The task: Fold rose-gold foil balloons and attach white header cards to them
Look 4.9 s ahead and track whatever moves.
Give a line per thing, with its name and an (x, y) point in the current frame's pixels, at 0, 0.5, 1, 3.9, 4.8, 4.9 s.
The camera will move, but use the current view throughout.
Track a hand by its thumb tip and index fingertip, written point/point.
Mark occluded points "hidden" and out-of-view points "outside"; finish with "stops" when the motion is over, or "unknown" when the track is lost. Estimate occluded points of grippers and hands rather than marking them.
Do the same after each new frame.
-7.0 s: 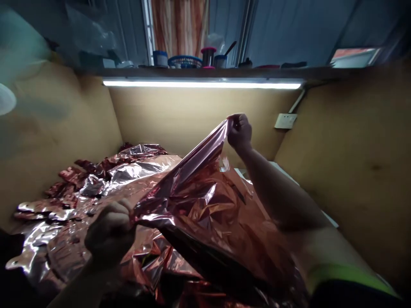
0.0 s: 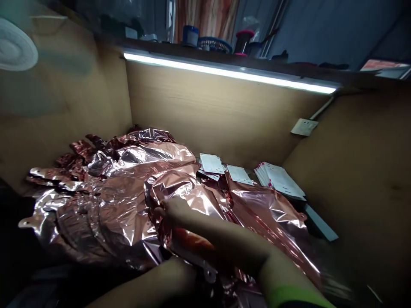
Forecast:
rose-gold foil balloon: (189, 218) (179, 217) (184, 223) (211, 234) (213, 233) (215, 233)
left hand: (201, 307)/(205, 283) (148, 181)/(146, 179) (154, 181)/(154, 173) (183, 241)/(185, 242) (192, 260)/(212, 239) (190, 259)/(210, 238)
right hand: (158, 208)/(163, 209) (163, 217)/(160, 218) (163, 220)/(160, 217) (251, 249)/(243, 254) (245, 241)/(240, 225) (241, 242)/(237, 223)

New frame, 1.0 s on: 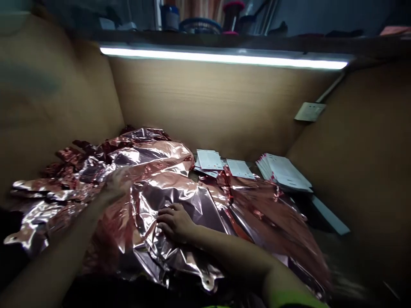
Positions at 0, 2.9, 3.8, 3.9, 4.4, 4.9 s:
rose-gold foil balloon: (180, 227) (208, 238) (211, 236) (214, 236) (216, 237) (209, 239)
left hand: (147, 184)/(147, 175) (178, 247)/(182, 246) (189, 266)/(210, 242) (187, 265)/(209, 242) (202, 254)/(209, 248) (183, 230)/(180, 217)
right hand: (157, 225)/(155, 222) (252, 252)/(244, 258) (246, 243)/(241, 225) (241, 245)/(237, 224) (240, 267)/(223, 253) (241, 238)/(247, 242)

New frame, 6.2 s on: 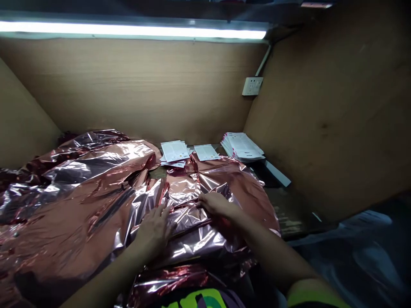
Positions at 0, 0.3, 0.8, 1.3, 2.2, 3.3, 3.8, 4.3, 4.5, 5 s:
rose-gold foil balloon: (189, 222) (188, 219) (186, 221) (184, 224) (187, 239) (177, 234) (176, 232) (183, 234) (182, 230) (183, 234)
left hand: (172, 222)/(170, 214) (175, 219)/(175, 215) (180, 219)/(176, 222) (178, 225)/(174, 236) (190, 245)/(175, 264) (163, 221)/(159, 228) (169, 217)/(169, 217) (175, 192)/(177, 182) (180, 200)/(178, 188) (185, 248)/(183, 208)
right hand: (198, 205)/(200, 207) (199, 211)/(201, 210) (194, 222)/(197, 221) (191, 217)/(192, 214) (191, 220)/(193, 214) (181, 212)/(177, 210) (181, 217)/(174, 214) (180, 197)/(180, 203) (181, 204)/(185, 194) (180, 231)/(176, 212)

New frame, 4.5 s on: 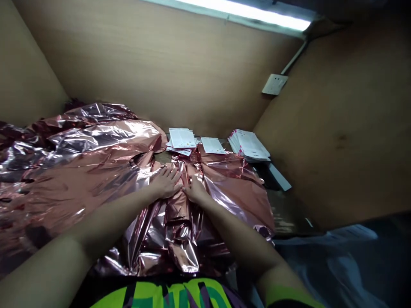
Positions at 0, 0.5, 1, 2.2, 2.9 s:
rose-gold foil balloon: (180, 214) (182, 217) (179, 215) (181, 217) (185, 228)
left hand: (182, 186)/(181, 174) (183, 229)/(184, 194) (176, 250)/(186, 222) (177, 214)/(170, 223) (175, 229)/(181, 221)
right hand: (183, 190)/(187, 182) (180, 214)/(178, 196) (194, 239)/(184, 226) (182, 236)/(184, 212) (193, 230)/(183, 219)

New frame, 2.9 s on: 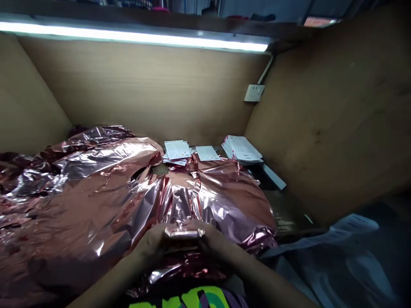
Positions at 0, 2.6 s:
rose-gold foil balloon: (184, 234) (244, 168)
left hand: (174, 236)/(180, 228) (240, 150)/(235, 150)
right hand: (191, 236)/(181, 226) (249, 164)/(241, 161)

